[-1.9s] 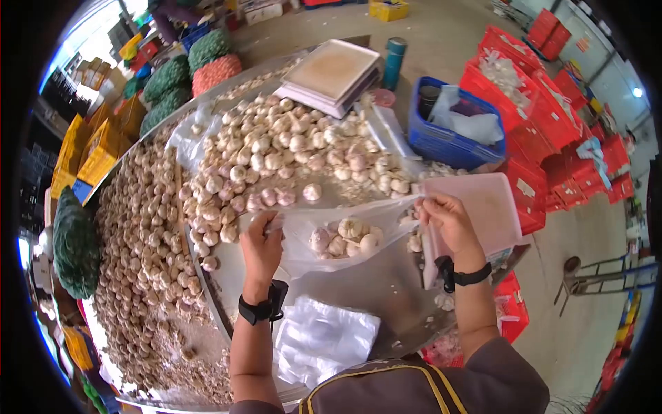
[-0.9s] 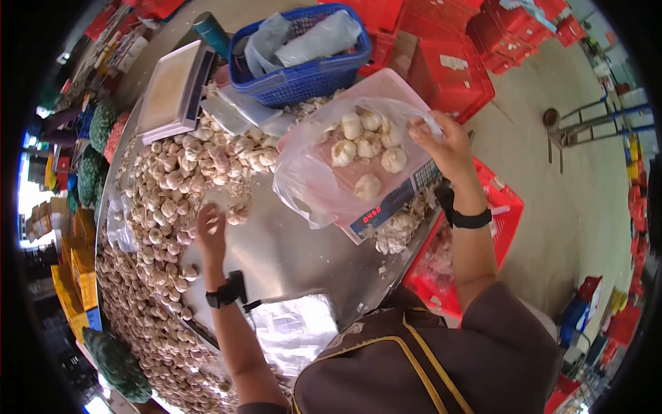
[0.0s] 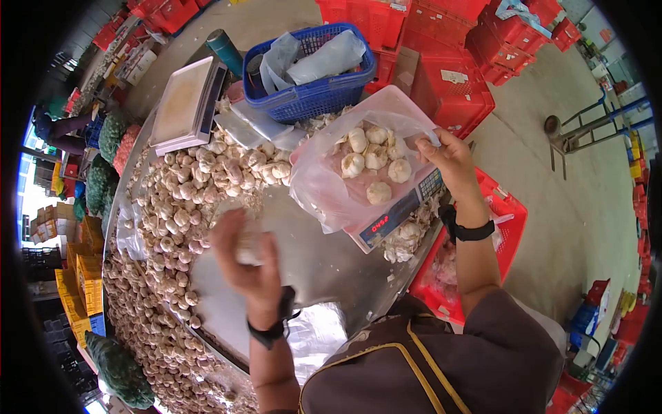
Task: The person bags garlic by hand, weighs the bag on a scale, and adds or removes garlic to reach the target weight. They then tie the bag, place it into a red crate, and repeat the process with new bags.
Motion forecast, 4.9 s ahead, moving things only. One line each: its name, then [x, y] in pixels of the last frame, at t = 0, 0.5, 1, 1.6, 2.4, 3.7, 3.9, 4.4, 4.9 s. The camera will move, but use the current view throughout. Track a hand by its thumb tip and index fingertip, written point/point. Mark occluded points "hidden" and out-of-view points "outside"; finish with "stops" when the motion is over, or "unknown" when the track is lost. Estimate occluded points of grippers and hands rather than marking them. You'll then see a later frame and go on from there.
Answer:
clear plastic bag of garlic: [370, 161] [360, 164] [260, 274] [292, 299] [288, 306] [454, 274] [454, 274] [454, 274] hidden
clear plastic bag of garlic: hidden hidden hidden hidden hidden hidden hidden [286, 368] [290, 346]
stack of empty plastic bags: [313, 336] [313, 336] [313, 336] [313, 336] [313, 336] [313, 336] [301, 343] [288, 352] [277, 363]
left hand: [268, 229]/[243, 214] [259, 216]/[261, 203] [258, 352]/[229, 318] [260, 349]/[264, 345] [268, 338]/[275, 345] [257, 361]/[263, 356] [242, 372]/[246, 367] [278, 362]/[283, 358] [229, 379]/[232, 373]
right hand: [422, 145]/[418, 143] [429, 129]/[414, 133] [269, 312]/[252, 307] [272, 268]/[266, 272] [278, 318]/[280, 323] [321, 330]/[326, 318] [321, 325]/[323, 320] [284, 374]/[284, 369] [290, 335]/[280, 325]

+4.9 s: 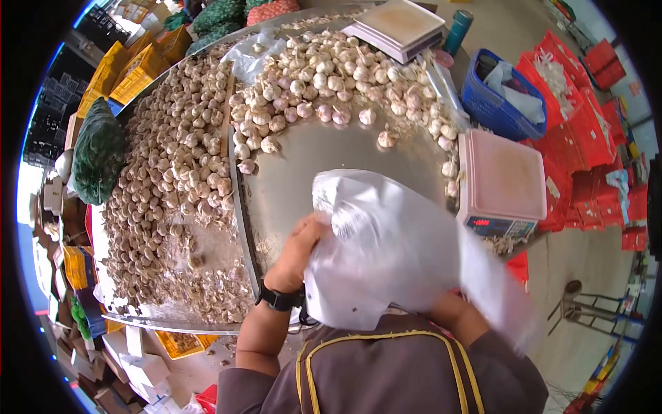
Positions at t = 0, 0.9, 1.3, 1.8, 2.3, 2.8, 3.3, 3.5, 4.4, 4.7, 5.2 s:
clear plastic bag of garlic: [388, 248] [332, 174] [332, 199] [448, 194] [490, 131] [358, 170] [301, 203] [282, 187] [280, 102] [286, 119] [367, 141]
stack of empty plastic bags: [344, 259] [325, 260] [325, 260] [341, 278] [331, 275] [338, 282] stops
left hand: [321, 228]/[331, 226] [297, 183]/[300, 184] [286, 177]/[288, 179] [330, 272]/[328, 272] [371, 281]/[367, 279] [315, 189]/[313, 174] [247, 197]/[256, 195] [233, 176]/[245, 176] [244, 100]/[250, 97] [233, 143]/[238, 144] [303, 128]/[299, 126]
right hand: [362, 246]/[357, 231] [360, 178]/[376, 190] [370, 189]/[373, 181] [482, 140]/[471, 138] [534, 99]/[524, 100] [410, 134]/[390, 132] [368, 189]/[361, 179] [336, 172]/[329, 166] [327, 79]/[319, 79] [350, 99]/[341, 100] [455, 121]/[443, 123]

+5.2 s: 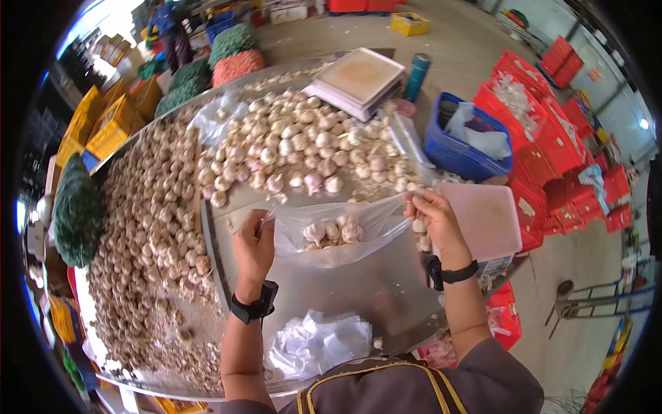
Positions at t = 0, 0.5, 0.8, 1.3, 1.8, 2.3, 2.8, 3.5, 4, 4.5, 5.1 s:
clear plastic bag of garlic: [333, 232] [504, 216] [505, 225] [502, 225] [509, 225] [505, 227] [496, 220] [481, 227] [491, 234] [487, 232] [490, 243]
left hand: [270, 223]/[267, 220] [452, 203]/[450, 197] [475, 215]/[474, 202] [479, 227]/[475, 205] [473, 226]/[478, 207] [481, 223]/[480, 219] [487, 228]/[478, 215] [306, 135]/[290, 124] [287, 128]/[281, 113] [305, 129]/[298, 113] [332, 154]/[329, 141]
right hand: [418, 198]/[406, 200] [554, 220]/[547, 215] [535, 227]/[529, 225] [531, 234]/[527, 233] [538, 236]/[532, 238] [539, 243]/[533, 243] [537, 233]/[532, 235] [536, 224]/[533, 224] [537, 220]/[533, 222] [535, 217]/[534, 220] [533, 214]/[530, 213]

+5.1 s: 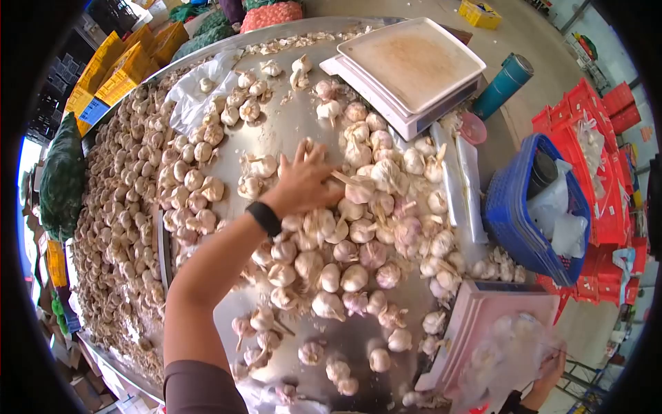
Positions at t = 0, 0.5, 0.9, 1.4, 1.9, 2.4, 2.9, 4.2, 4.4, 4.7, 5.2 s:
clear plastic bag of garlic: [505, 357] [502, 360] [503, 360] [522, 388] [534, 403] [523, 400] hidden outside outside outside outside
garlic bulb: hidden hidden [332, 201] outside [522, 383] [522, 383] hidden hidden hidden hidden hidden
left hand: [336, 194]/[338, 166] [341, 191]/[355, 174] [343, 208]/[339, 189] outside outside/[553, 411] [470, 397]/[499, 369] unknown
right hand: [565, 350]/[563, 343] [556, 380]/[554, 375] [556, 386]/[554, 382] [547, 393]/[549, 384] [546, 397]/[549, 389] [545, 399]/[544, 390] unknown

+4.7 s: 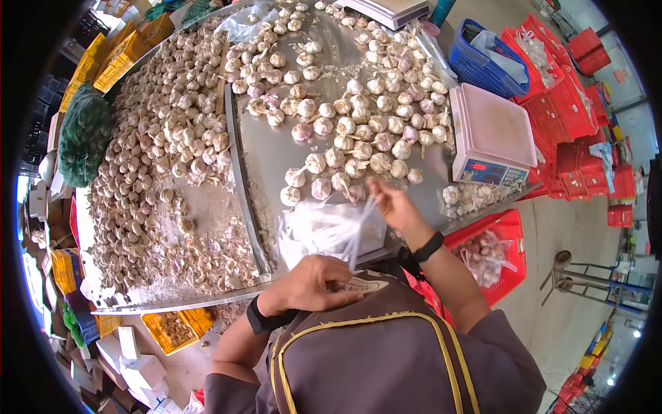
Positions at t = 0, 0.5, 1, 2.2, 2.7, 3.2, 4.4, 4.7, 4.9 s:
clear plastic bag of garlic: [333, 236] [397, 220] [484, 257] stops
clear plastic bag of garlic: hidden hidden hidden [294, 254] [295, 182] [332, 205] [265, 213] [253, 225] [248, 242]
left hand: [356, 285]/[334, 286] [343, 236]/[346, 221] [278, 247]/[271, 245] [224, 231]/[249, 212] [263, 188]/[271, 194] [320, 220]/[307, 208] [231, 207]/[232, 209] [229, 235]/[234, 238] [209, 230]/[212, 234]
right hand: [380, 185]/[367, 184] [431, 221]/[429, 216] [401, 231]/[404, 218] [325, 276]/[312, 254] [309, 210]/[304, 207] [313, 203]/[331, 219] [305, 218]/[299, 214] [275, 199]/[275, 170] [276, 225]/[274, 230]

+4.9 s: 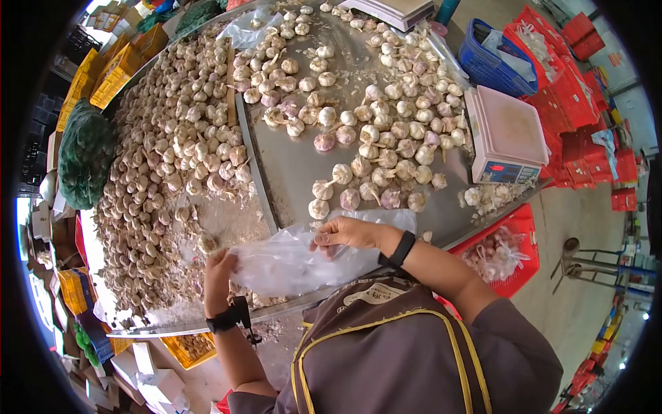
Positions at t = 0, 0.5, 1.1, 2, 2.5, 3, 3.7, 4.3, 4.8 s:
clear plastic bag of garlic: [284, 263] [318, 236] [401, 161] [437, 143] [552, 115] [541, 126] [545, 124] [557, 122] [543, 125]
garlic bulb: hidden hidden hidden hidden [472, 183] [472, 183] [454, 143] [505, 79] [510, 113]
left hand: [239, 253]/[242, 255] [273, 213]/[288, 212] [379, 121]/[380, 123] [377, 117]/[379, 112] [523, 84]/[526, 78] [504, 98]/[498, 98] [468, 147]/[463, 134] [518, 81]/[516, 79] [522, 105]/[519, 105]
right hand: [317, 245]/[312, 249] [353, 210]/[343, 210] [420, 122]/[419, 125] [491, 138]/[484, 144] [590, 148]/[583, 142] [568, 146]/[565, 144] [571, 145]/[566, 144] [577, 146]/[572, 145] [576, 147]/[570, 144]

